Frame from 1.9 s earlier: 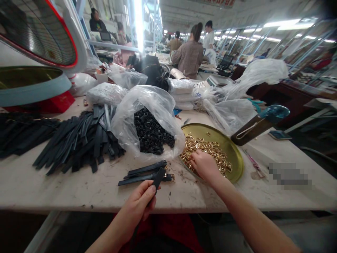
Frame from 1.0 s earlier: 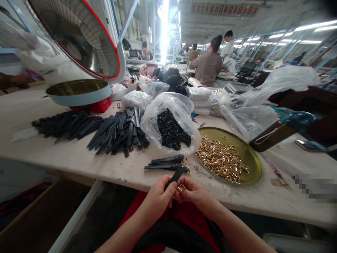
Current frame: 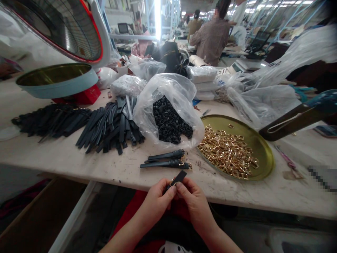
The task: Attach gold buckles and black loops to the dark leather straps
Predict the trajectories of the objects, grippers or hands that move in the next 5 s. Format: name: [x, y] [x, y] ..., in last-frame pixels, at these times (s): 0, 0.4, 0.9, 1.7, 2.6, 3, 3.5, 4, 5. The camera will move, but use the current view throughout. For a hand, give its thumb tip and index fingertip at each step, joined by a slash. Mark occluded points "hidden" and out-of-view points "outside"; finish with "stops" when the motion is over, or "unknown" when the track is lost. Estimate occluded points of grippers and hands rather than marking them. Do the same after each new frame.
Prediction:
dark leather strap: [176, 181] [178, 186] [176, 196] [175, 194] [178, 194] [171, 166] [169, 158] [169, 181] [173, 180]
gold buckle: [173, 183] [173, 191] [170, 200] [172, 197] [170, 197] hidden hidden hidden hidden
small black loop: hidden hidden hidden hidden hidden hidden [184, 139] [176, 177] [179, 175]
left hand: [178, 186]/[177, 193] [179, 195]/[173, 201] [178, 205]/[171, 212] [175, 203]/[169, 209] [178, 203]/[171, 212] [173, 170]/[176, 171] [168, 160]/[169, 165] [172, 183]/[175, 188] [174, 182]/[177, 190]
right hand: [177, 184]/[174, 181] [179, 189]/[178, 191] [175, 206]/[174, 198] [173, 207]/[173, 199] [175, 199]/[179, 201] [183, 138]/[183, 143] [185, 139]/[183, 139] [178, 178]/[173, 173] [180, 169]/[181, 168]

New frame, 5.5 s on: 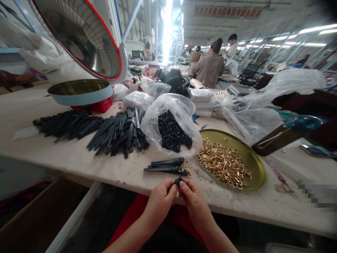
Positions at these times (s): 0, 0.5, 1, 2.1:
dark leather strap: [176, 183] [180, 196] [176, 196] [178, 217]
gold buckle: hidden [176, 196] [185, 191] hidden
small black loop: [179, 181] [181, 196] [180, 194] [182, 217]
left hand: [177, 184]/[178, 193] [176, 198]/[177, 188] [178, 198]/[176, 199] [179, 223]/[178, 231]
right hand: [181, 182]/[178, 181] [187, 191]/[184, 195] [183, 193]/[183, 199] [188, 215]/[182, 211]

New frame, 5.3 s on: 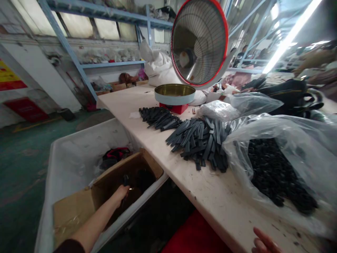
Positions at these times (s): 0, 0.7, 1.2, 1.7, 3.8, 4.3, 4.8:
dark leather strap: hidden hidden [233, 183] [282, 234] hidden outside outside
left hand: [134, 184]/[132, 189] [214, 142]/[211, 141] [242, 175]/[237, 175] [287, 233]/[279, 226] unknown

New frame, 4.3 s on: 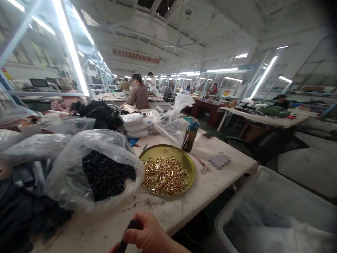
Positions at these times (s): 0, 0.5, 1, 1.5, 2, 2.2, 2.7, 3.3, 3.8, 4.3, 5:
dark leather strap: [128, 235] [126, 236] [125, 237] [113, 232] [111, 249] outside [119, 242] outside outside [114, 231] [109, 237]
gold buckle: hidden hidden hidden [125, 224] [123, 249] [129, 227] [118, 248] outside outside [109, 236] hidden
right hand: [121, 240]/[128, 234] [157, 187]/[157, 189] [160, 178]/[160, 180] [125, 224]/[131, 222] [121, 251]/[122, 245] [129, 224]/[132, 220] [123, 240]/[125, 241] outside outside [113, 234]/[118, 237] [116, 224]/[113, 232]

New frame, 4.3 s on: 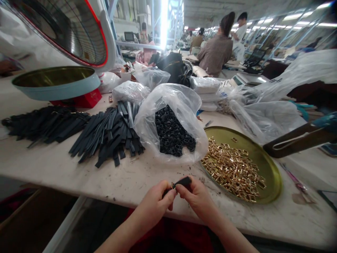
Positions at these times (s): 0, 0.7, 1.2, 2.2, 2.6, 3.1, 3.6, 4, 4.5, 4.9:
dark leather strap: [178, 185] [173, 186] [169, 184] [173, 200] [176, 200] [176, 215] [180, 234] [180, 244] [184, 205] [168, 188]
gold buckle: [173, 186] hidden hidden [169, 203] [174, 200] hidden hidden hidden hidden hidden
small black loop: hidden hidden hidden [178, 198] [180, 201] [182, 216] [184, 236] [183, 248] [189, 207] [185, 185]
left hand: [176, 190]/[173, 202] [175, 190]/[174, 179] [174, 185]/[171, 192] [177, 206]/[178, 206] [173, 202]/[173, 192] [179, 223]/[180, 219] outside/[189, 234] outside [184, 212]/[182, 214] [145, 149]/[145, 150]
right hand: [177, 186]/[179, 191] [182, 182]/[177, 185] [190, 150]/[190, 150] [180, 200]/[179, 190] [188, 194]/[179, 200] [185, 213]/[188, 219] [187, 226]/[185, 229] [189, 242]/[187, 245] [191, 209]/[185, 205] [187, 183]/[184, 178]

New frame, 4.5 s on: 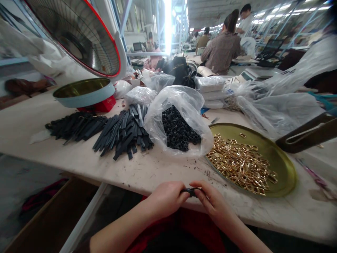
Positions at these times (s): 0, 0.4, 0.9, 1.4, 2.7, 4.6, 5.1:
dark leather strap: [189, 191] [175, 178] [174, 173] stops
small black loop: [192, 192] [190, 176] [192, 171] stops
dark leather strap: hidden hidden [135, 134] [170, 199] [171, 183] hidden hidden
left hand: [188, 195]/[186, 199] [153, 143]/[153, 144] [134, 140]/[134, 141] [158, 202]/[153, 208] [180, 175]/[181, 177] unknown
right hand: [194, 192]/[189, 190] [191, 173]/[189, 170] [196, 174]/[194, 168] [194, 168]/[192, 165] [195, 143]/[194, 142] unknown

